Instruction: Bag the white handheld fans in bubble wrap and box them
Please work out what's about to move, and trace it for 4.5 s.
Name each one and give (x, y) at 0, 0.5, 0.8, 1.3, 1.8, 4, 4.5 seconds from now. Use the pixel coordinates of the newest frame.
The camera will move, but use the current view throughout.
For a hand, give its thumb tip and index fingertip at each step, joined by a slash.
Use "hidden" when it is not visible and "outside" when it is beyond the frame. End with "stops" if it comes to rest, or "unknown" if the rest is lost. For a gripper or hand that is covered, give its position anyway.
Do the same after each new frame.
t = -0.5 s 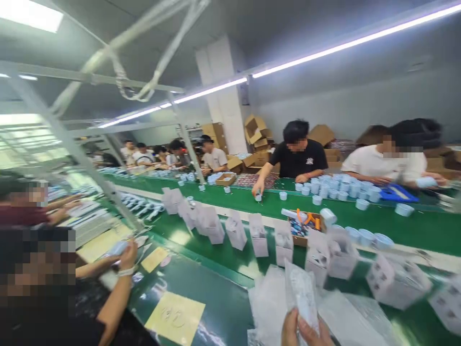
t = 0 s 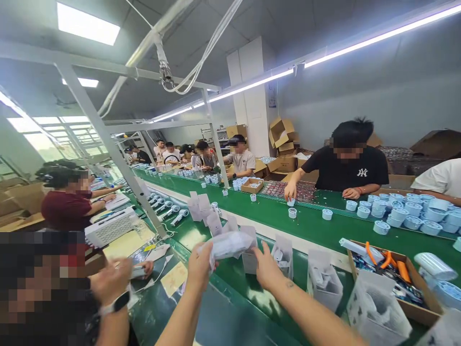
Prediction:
handheld fan in bubble wrap: (230, 244) (245, 237) (253, 248) (295, 263) stops
handheld fan in bubble wrap: hidden hidden hidden hidden hidden outside (241, 241)
left hand: (213, 241)/(212, 245) (248, 239)/(247, 236) (254, 256)/(257, 257) unknown
right hand: (260, 272)/(251, 252) (256, 256)/(251, 251) (264, 265)/(258, 248) outside outside unknown

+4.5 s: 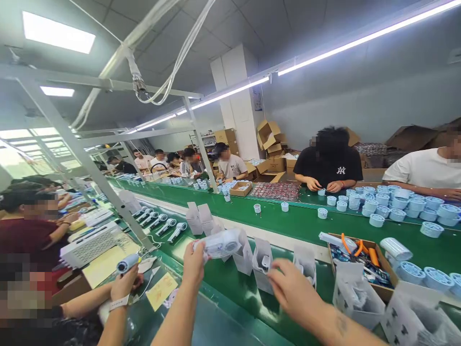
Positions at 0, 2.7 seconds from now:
handheld fan in bubble wrap: (222, 244) (258, 254)
left hand: (204, 245)/(202, 244) (228, 289)/(229, 277)
right hand: (273, 280)/(265, 280) (245, 325)/(246, 317)

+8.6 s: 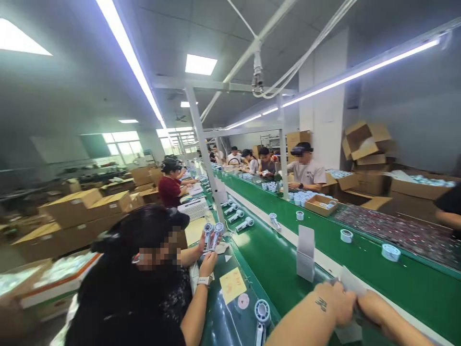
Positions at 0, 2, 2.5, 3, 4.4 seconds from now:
handheld fan in bubble wrap: hidden hidden (303, 267) (315, 248) (330, 309)

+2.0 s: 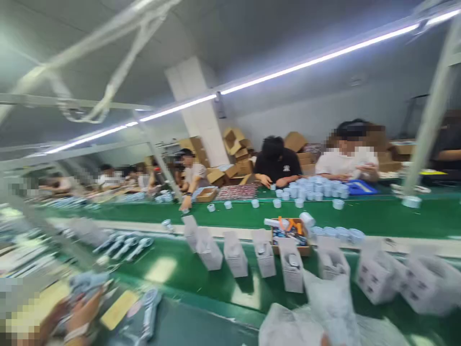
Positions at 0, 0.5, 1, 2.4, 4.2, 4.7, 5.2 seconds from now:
handheld fan in bubble wrap: hidden (171, 251) (189, 232) (199, 263) (206, 248) stops
bubble wrap bag: hidden hidden hidden hidden (379, 345) outside outside

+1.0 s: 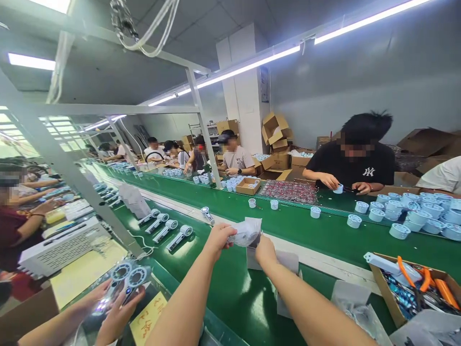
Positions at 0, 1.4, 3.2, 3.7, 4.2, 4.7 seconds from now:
handheld fan in bubble wrap: (244, 232) (259, 282) (269, 263) stops
left hand: (233, 231)/(232, 231) (268, 318)/(271, 292) unknown
right hand: (251, 242)/(254, 239) (270, 282)/(265, 281) unknown

